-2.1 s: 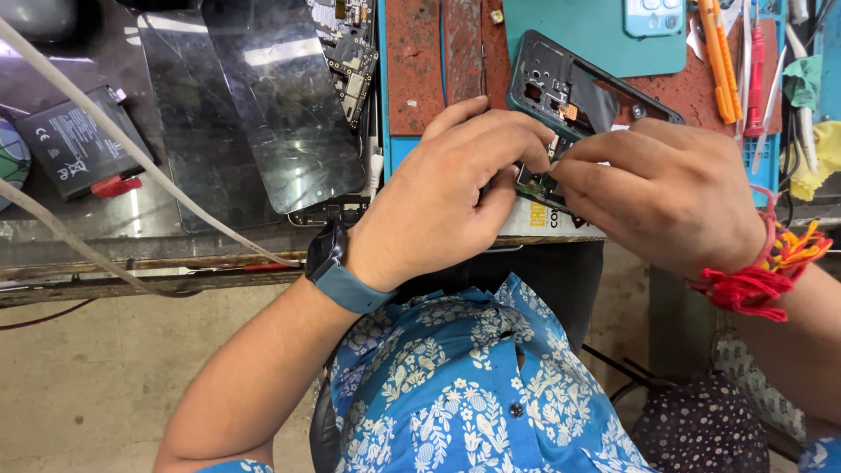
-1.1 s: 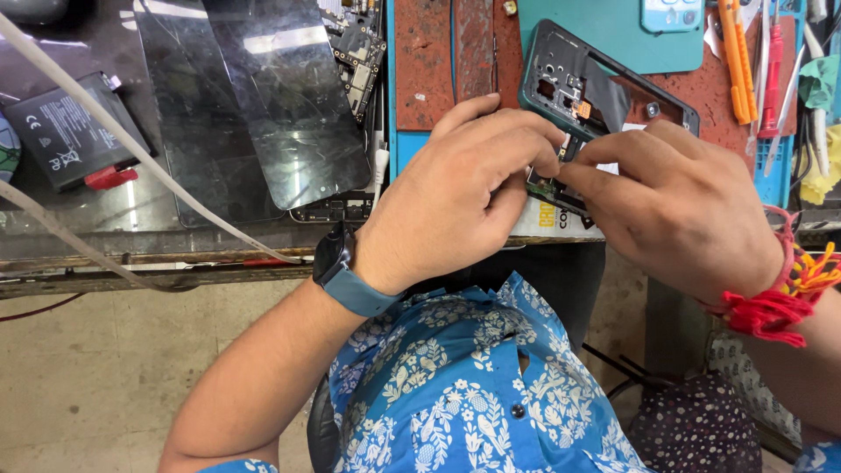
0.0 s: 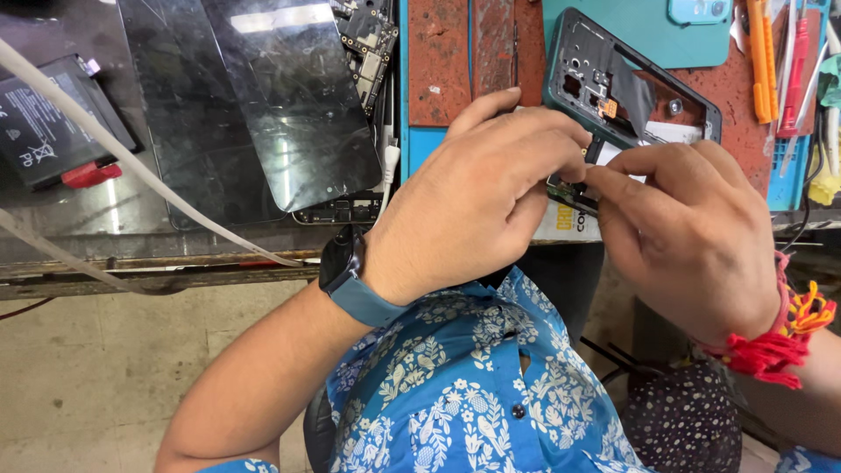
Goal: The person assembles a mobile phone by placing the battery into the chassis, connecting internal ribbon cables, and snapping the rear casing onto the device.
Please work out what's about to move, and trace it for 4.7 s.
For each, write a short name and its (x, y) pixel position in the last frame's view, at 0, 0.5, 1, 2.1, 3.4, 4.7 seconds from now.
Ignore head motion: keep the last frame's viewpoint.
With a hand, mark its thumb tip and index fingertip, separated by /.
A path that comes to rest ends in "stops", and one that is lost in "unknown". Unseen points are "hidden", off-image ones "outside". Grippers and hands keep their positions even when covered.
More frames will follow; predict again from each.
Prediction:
left hand: (529, 187)/(566, 172) (527, 194)/(570, 172) (530, 190)/(574, 164) (528, 190)/(562, 175) (528, 174)/(537, 173) (527, 176)/(538, 175)
right hand: (612, 197)/(583, 168) (599, 211)/(572, 173) (605, 194)/(593, 168) (609, 219)/(585, 179) (598, 217)/(581, 170) (595, 239)/(589, 174)

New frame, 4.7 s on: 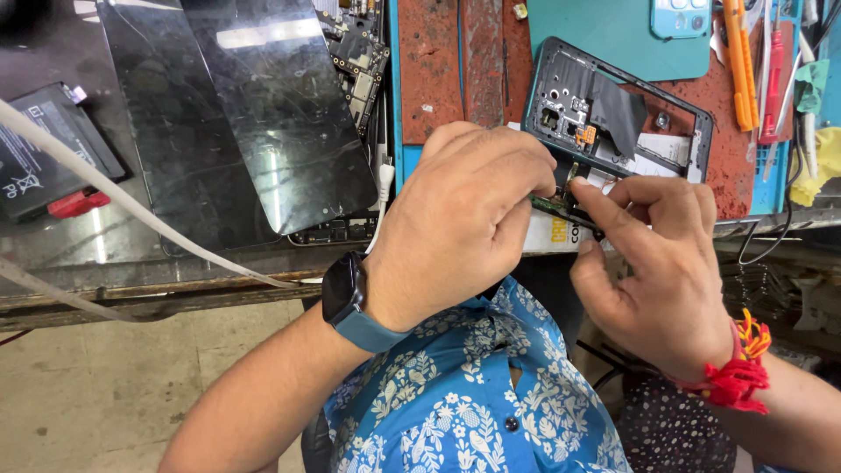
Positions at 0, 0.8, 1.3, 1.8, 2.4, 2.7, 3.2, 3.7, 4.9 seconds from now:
teal-edged phone rear frame: (618, 113) (618, 113) (618, 133) (625, 137) (657, 191) (653, 192) (656, 194) (667, 194) (614, 209)
phone chassis with battery: (605, 181) (607, 199) (616, 206) (624, 208) (632, 197) (630, 193) (631, 194) (638, 195) (592, 211)
left hand: (521, 194)/(533, 194) (521, 199)/(536, 195) (518, 196)/(536, 199) (515, 193)/(538, 195) (504, 181)/(532, 186) (505, 183)/(546, 172) (532, 184)/(563, 171) (536, 177)/(573, 151) (562, 321)/(561, 271)
right hand: (587, 250)/(580, 186) (616, 231)/(607, 179) (647, 208)/(689, 104) (647, 211)/(693, 93) (647, 257)/(703, 151) (636, 260)/(690, 155) (636, 267)/(677, 158) (635, 269)/(690, 162) (635, 252)/(642, 177)

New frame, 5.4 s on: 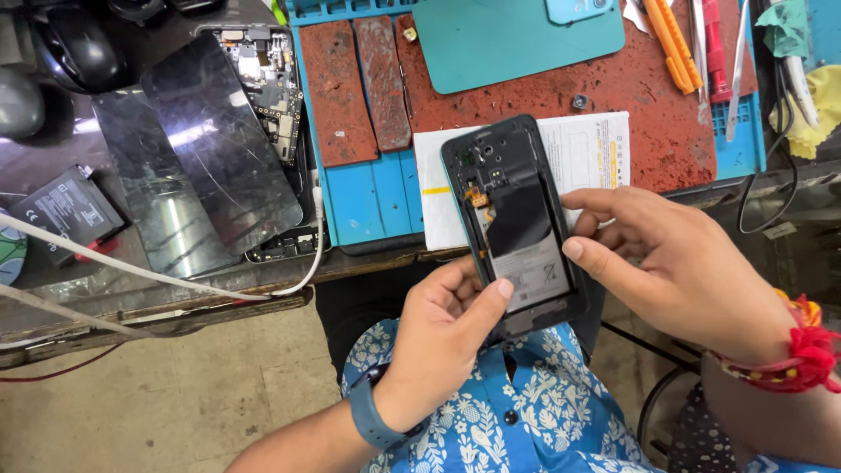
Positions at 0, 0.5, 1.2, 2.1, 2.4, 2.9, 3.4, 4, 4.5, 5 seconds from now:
teal-edged phone rear frame: (514, 227) (532, 326) (523, 348) (518, 352) (536, 349) (549, 342) (560, 368) (586, 389) (561, 385) (551, 396)
phone chassis with battery: (518, 234) (530, 333) (521, 354) (517, 358) (533, 356) (549, 345) (560, 357) (580, 382) (557, 374) (539, 389)
left hand: (503, 285)/(515, 263) (490, 386)/(505, 357) (490, 342)/(505, 301) (483, 356)/(492, 305) (507, 379)/(509, 325) (514, 360)/(537, 324) (516, 390)/(530, 363) (532, 416)/(540, 371) (486, 399)/(500, 366) (508, 367)/(501, 383)
right hand: (577, 255)/(571, 204) (581, 270)/(554, 232) (578, 314)/(552, 268) (576, 311)/(555, 267) (602, 313)/(576, 280) (609, 350)/(584, 293) (640, 361)/(617, 340) (629, 402)/(610, 372) (608, 401)/(597, 368) (606, 400)/(587, 366)

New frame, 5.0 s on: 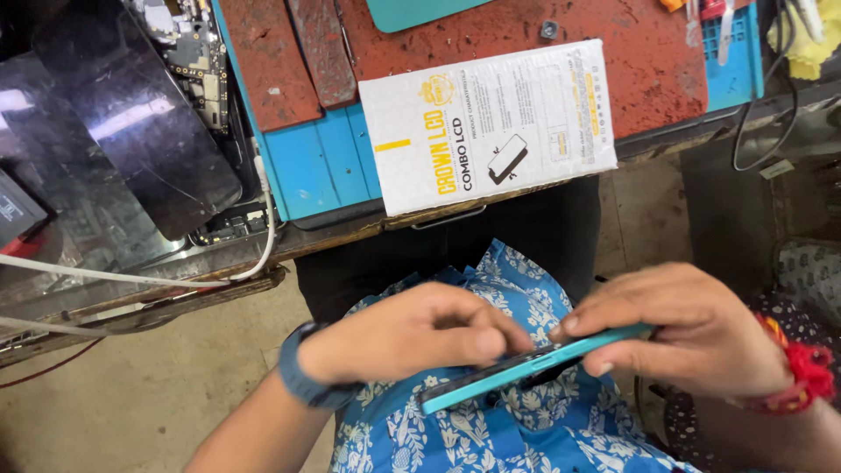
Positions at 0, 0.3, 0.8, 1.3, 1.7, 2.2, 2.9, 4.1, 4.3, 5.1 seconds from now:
teal-edged phone rear frame: (539, 369) (546, 379) (544, 393) (556, 347) (551, 343) (564, 345) (537, 342) (534, 358) (527, 354) (480, 270)
phone chassis with battery: (526, 363) (535, 369) (535, 376) (535, 344) (550, 354) (561, 355) (533, 351) (531, 366) (524, 362) (487, 274)
left hand: (489, 344)/(485, 358) (523, 398)/(502, 381) (532, 413)/(497, 389) (529, 392)/(547, 347) (509, 362)/(532, 331) (541, 345)/(562, 289) (493, 326)/(505, 296) (490, 349)/(504, 320) (480, 341)/(493, 317) (406, 319)/(372, 267)
right hand: (598, 369)/(577, 334) (592, 383)/(570, 333) (585, 406)/(580, 370) (556, 373)/(553, 342) (611, 314)/(586, 290) (582, 313)/(560, 293) (592, 316)/(572, 290) (592, 352)/(563, 320) (578, 343)/(556, 315) (572, 268)/(555, 239)

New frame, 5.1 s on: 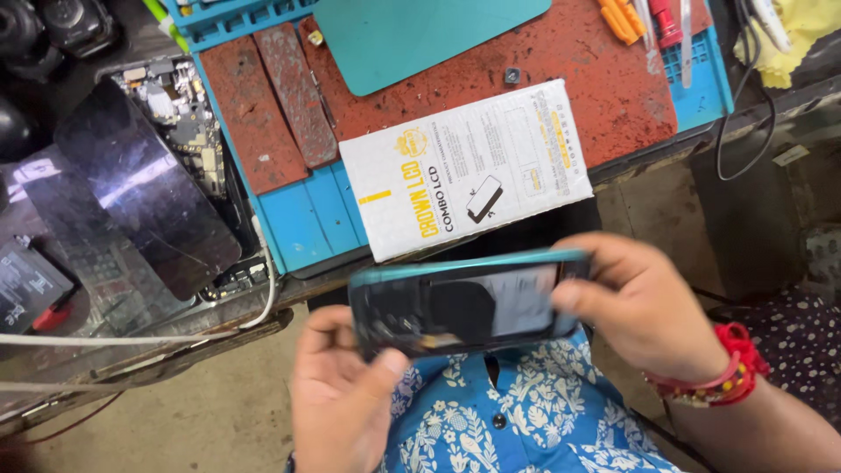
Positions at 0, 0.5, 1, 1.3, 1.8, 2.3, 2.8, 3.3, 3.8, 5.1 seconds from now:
teal-edged phone rear frame: (469, 304) (584, 368) (592, 408) (595, 410) (593, 425) (561, 380) (585, 385) (608, 394) (619, 408) (605, 390)
phone chassis with battery: (476, 307) (577, 352) (587, 392) (589, 393) (585, 409) (581, 349) (576, 356) (589, 362) (597, 371) (606, 371)
left hand: (401, 360)/(366, 311) (533, 406)/(528, 336) (546, 431)/(529, 378) (554, 445)/(536, 372) (560, 441)/(535, 383) (566, 425)/(547, 345) (555, 402)/(551, 339) (552, 407)/(584, 371) (559, 417)/(596, 395) (574, 427)/(565, 358)
right hand: (559, 294)/(542, 265) (580, 403)/(564, 333) (625, 438)/(602, 368) (626, 438)/(605, 364) (626, 451)/(595, 380) (594, 393)/(595, 352) (598, 402)/(593, 365) (625, 416)/(616, 381) (639, 429)/(628, 392) (636, 406)/(660, 360)

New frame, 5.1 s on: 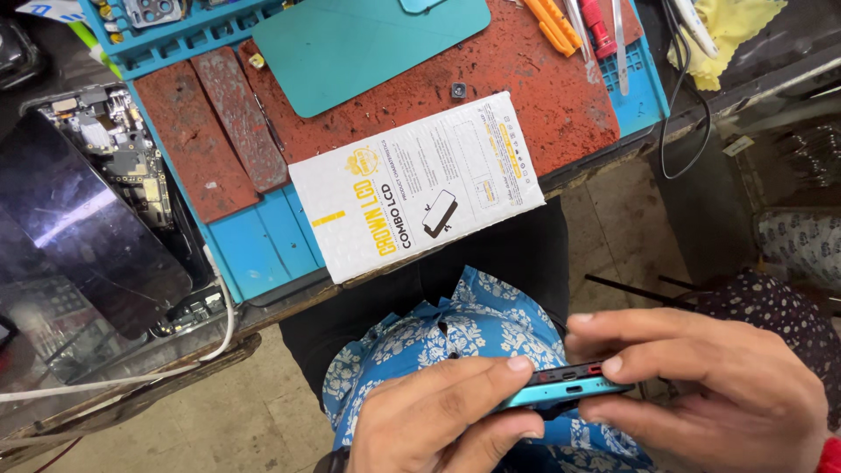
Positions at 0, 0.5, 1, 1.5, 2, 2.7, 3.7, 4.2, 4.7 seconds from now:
teal-edged phone rear frame: (562, 393) (559, 400) (551, 398) (556, 410) (561, 403) (545, 387) (565, 387) (568, 390) (539, 392)
phone chassis with battery: (562, 374) (559, 384) (551, 381) (557, 393) (566, 383) (557, 365) (563, 372) (563, 374) (545, 367)
left hand: (535, 434)/(521, 366) (533, 430)/(516, 377) (525, 422)/(502, 371) (529, 439)/(509, 385) (550, 444)/(527, 390) (536, 418)/(514, 371) (549, 414)/(530, 385) (550, 418)/(526, 387) (460, 378)/(535, 347)
right hand: (594, 405)/(612, 358) (594, 407)/(608, 372) (586, 418)/(588, 354) (601, 421)/(614, 351) (594, 422)/(627, 385) (568, 406)/(614, 362) (584, 401)/(609, 364) (591, 409)/(607, 358) (602, 402)/(597, 353)

